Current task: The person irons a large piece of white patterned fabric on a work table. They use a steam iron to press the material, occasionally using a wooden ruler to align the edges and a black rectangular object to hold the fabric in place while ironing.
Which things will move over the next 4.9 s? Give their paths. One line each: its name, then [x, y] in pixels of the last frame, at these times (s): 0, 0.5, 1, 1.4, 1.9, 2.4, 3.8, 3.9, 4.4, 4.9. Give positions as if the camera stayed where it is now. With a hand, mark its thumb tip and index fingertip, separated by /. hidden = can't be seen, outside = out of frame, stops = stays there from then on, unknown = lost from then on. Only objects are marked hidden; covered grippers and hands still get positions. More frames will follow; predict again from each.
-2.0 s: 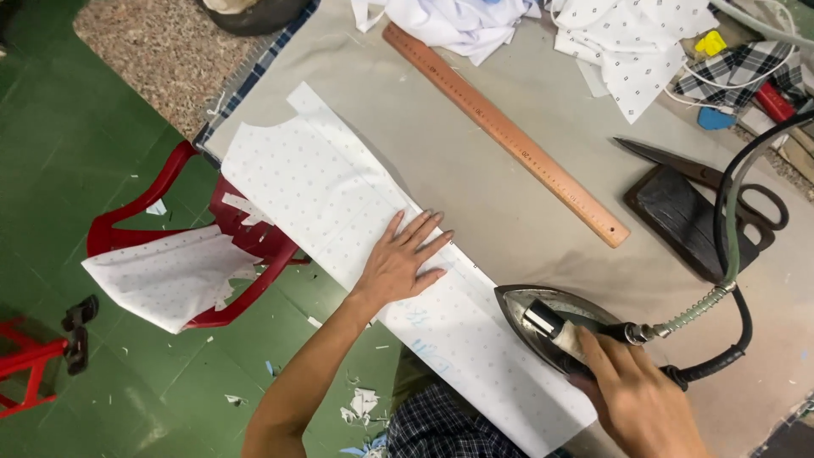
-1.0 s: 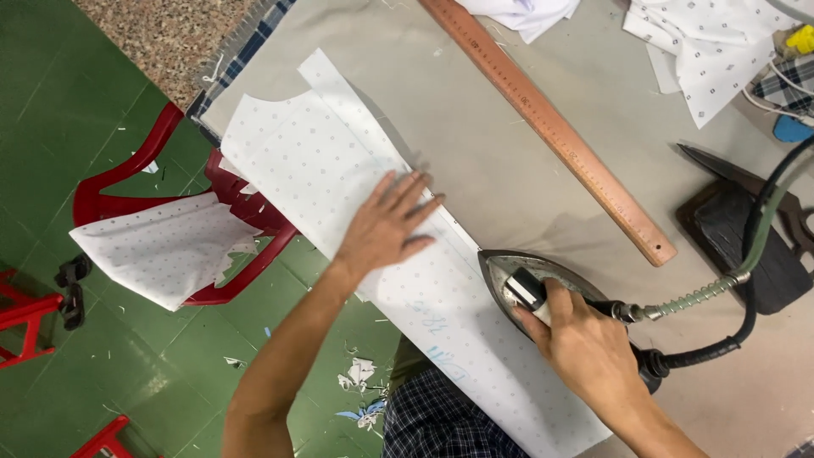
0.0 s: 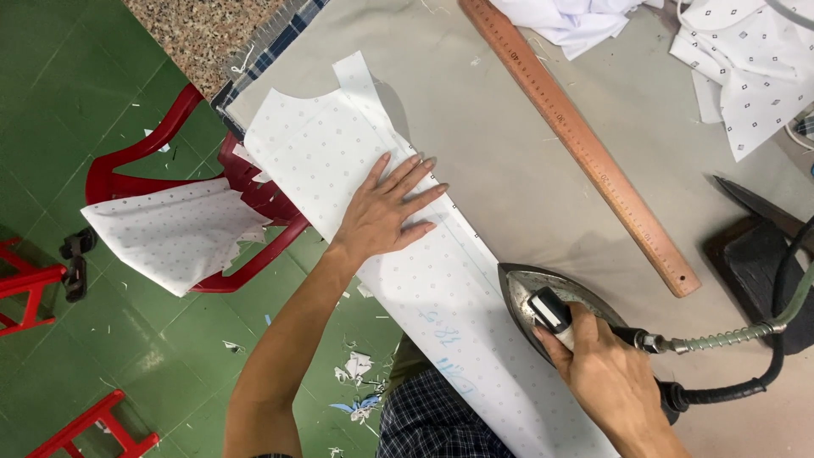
steam iron: [570, 324] [531, 273] [524, 263] [522, 263] [523, 264] [522, 262] [464, 186] [468, 188] [473, 197] [468, 205]
black rectangular block: [767, 282] [767, 282] [767, 282] [767, 282] [767, 282] [767, 282] [767, 282] [767, 282] [774, 286] [743, 334]
left hand: [437, 221]/[446, 186] [435, 218]/[445, 184] [389, 171]/[380, 127] [369, 131]/[357, 97] [431, 192]/[439, 145] [393, 170]/[402, 131] [399, 181]/[394, 126] [416, 224]/[415, 187] [740, 352]/[783, 304] outside/[792, 414]
right hand: [540, 339]/[578, 305] [499, 274]/[541, 273] [489, 269]/[532, 251] [488, 268]/[531, 252] [487, 270]/[529, 251] [490, 266]/[526, 241] [421, 176]/[459, 171] [421, 174]/[455, 172] [421, 181]/[458, 175] [424, 179]/[459, 177]

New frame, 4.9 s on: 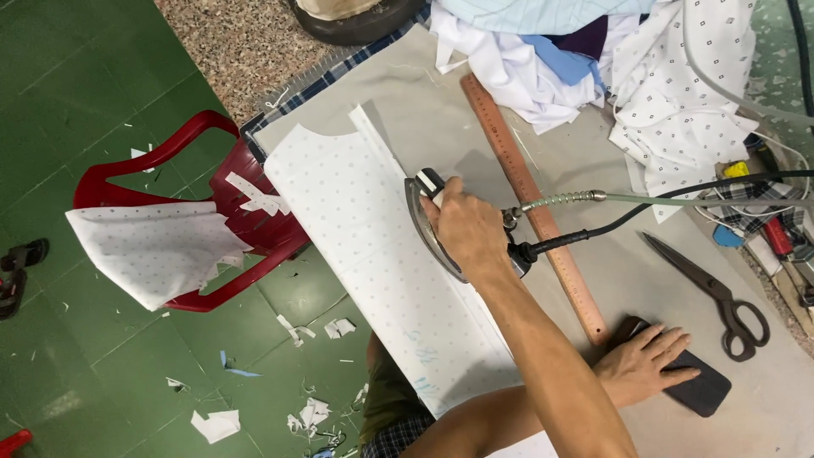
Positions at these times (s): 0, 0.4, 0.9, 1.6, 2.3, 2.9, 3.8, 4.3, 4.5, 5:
steam iron: [458, 229] [463, 233] [513, 308] outside outside [586, 367] [468, 248] [462, 236] [462, 233] [450, 218]
black rectangular block: [670, 366] [524, 315] [379, 263] [508, 369] [553, 435] [553, 435] hidden hidden hidden hidden
long white patterned fabric panel: [401, 282] [401, 282] [401, 282] [401, 282] [401, 282] [401, 282] [404, 286] [394, 271] [390, 263] [390, 263]
left hand: outside/[705, 422] outside/[571, 457] [393, 302]/[390, 261] [545, 429]/[590, 431] [539, 454]/[569, 421] [415, 262]/[417, 220] [407, 208]/[411, 167] [371, 158]/[382, 125] [367, 155]/[375, 120] [366, 149]/[373, 118]
right hand: [425, 204]/[452, 207] [426, 203]/[451, 204] [469, 291]/[500, 290] outside outside [584, 367]/[619, 349] [441, 238]/[474, 226] [445, 230]/[469, 210] [445, 232]/[469, 206] [432, 214]/[464, 212]

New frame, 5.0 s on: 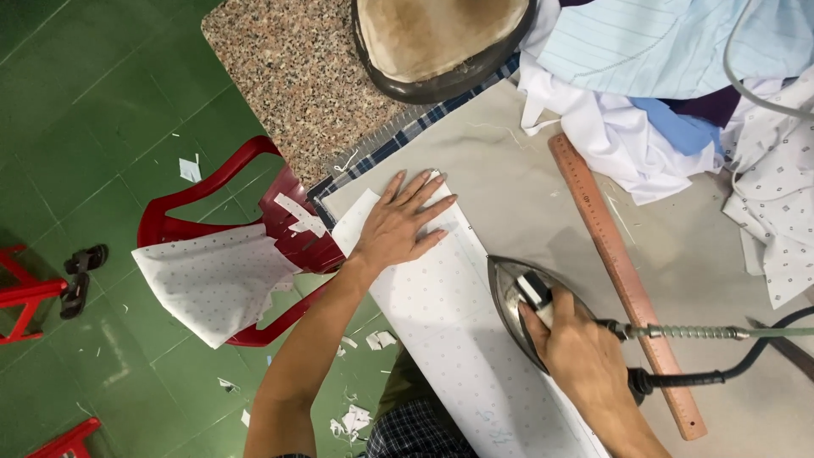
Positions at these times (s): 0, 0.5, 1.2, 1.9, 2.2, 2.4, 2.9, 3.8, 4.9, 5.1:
steam iron: [544, 318] [534, 301] [524, 293] [504, 262] [502, 263] [502, 262] [491, 238] [482, 222] stops
left hand: [447, 230]/[455, 196] [448, 228]/[453, 193] [447, 231]/[451, 191] [444, 230]/[440, 187] [443, 231]/[438, 186] [442, 229]/[437, 185] [439, 227]/[427, 173] [525, 282]/[470, 244] unknown
right hand: [524, 314]/[559, 310] [511, 289]/[538, 273] [502, 282]/[536, 271] [482, 242]/[509, 231] [478, 244]/[508, 231] [475, 244]/[508, 232] [465, 220]/[500, 213] [458, 203]/[489, 192] [449, 194]/[490, 186] [450, 190]/[490, 186]

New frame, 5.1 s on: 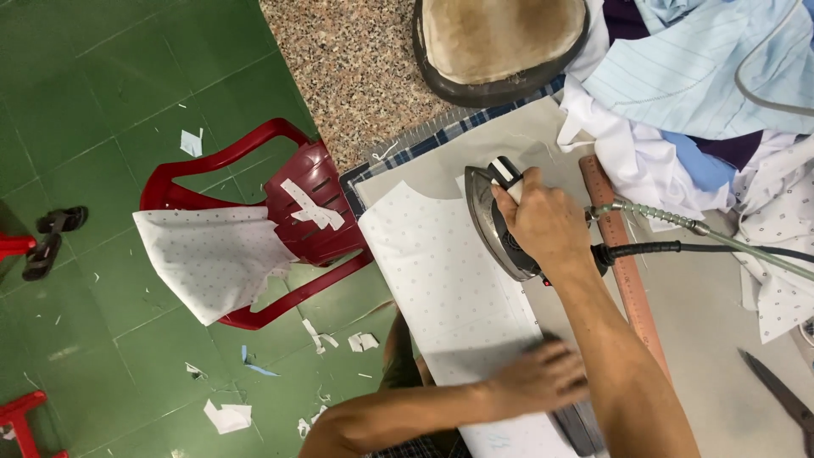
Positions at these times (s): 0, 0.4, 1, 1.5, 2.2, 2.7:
steam iron: [515, 224] [506, 198] [516, 192] [586, 335] outside outside
black rectangular block: [570, 397] [541, 347] [438, 304] [487, 221] outside [721, 392]
wooden ruler: [633, 300] [633, 300] [633, 300] [633, 300] [633, 300] [655, 290]
left hand: [570, 383]/[591, 389] [538, 349]/[573, 347] [428, 339]/[437, 288] [478, 253]/[505, 213] outside [701, 408]/[734, 380]
right hand: [495, 190]/[531, 193] [480, 167]/[515, 167] [478, 163]/[510, 159] [544, 309]/[565, 302] outside outside

